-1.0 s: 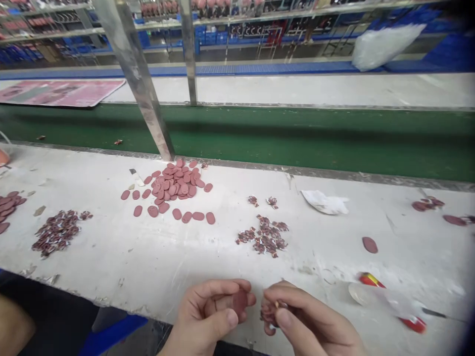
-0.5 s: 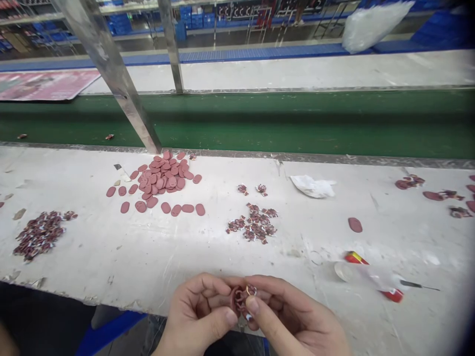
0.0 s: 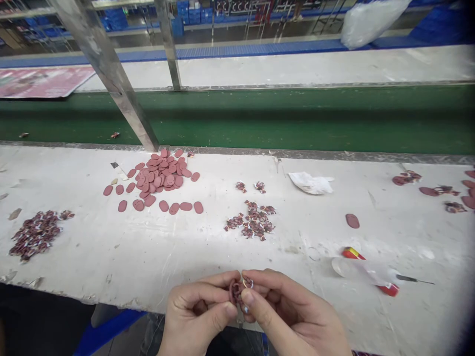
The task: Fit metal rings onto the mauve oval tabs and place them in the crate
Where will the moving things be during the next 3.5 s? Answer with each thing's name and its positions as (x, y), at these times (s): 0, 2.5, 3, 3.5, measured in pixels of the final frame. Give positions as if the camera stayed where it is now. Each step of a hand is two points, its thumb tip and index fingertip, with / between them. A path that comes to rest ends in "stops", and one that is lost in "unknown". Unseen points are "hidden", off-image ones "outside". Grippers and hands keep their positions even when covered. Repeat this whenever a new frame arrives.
mauve oval tab: (235, 292) outside outside hidden
metal ring clasp piece: (245, 289) outside outside hidden
right hand: (241, 286)/(238, 276) outside outside outside

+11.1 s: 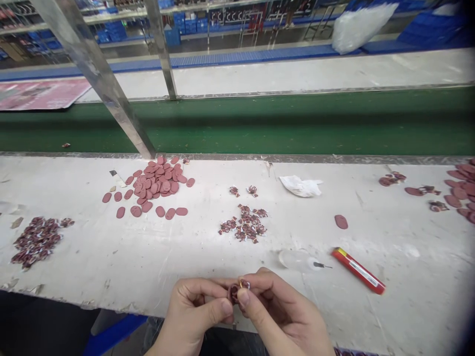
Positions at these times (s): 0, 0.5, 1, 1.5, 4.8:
mauve oval tab: (232, 294) (237, 293) (241, 294) (237, 292) outside
metal ring clasp piece: (240, 290) (244, 287) (247, 288) (245, 287) outside
right hand: (239, 287)/(237, 288) (240, 284)/(240, 284) (244, 282)/(244, 286) (242, 285)/(244, 287) outside

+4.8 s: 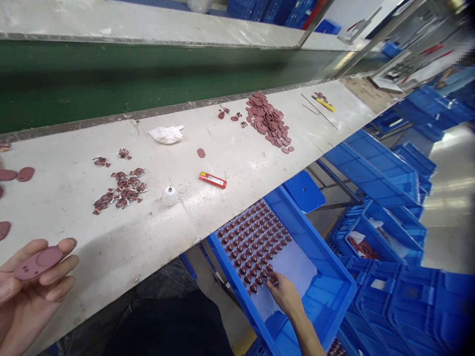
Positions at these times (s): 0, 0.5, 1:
right hand: (264, 278)/(266, 276) (263, 279)/(266, 279) (249, 233)/(244, 241)

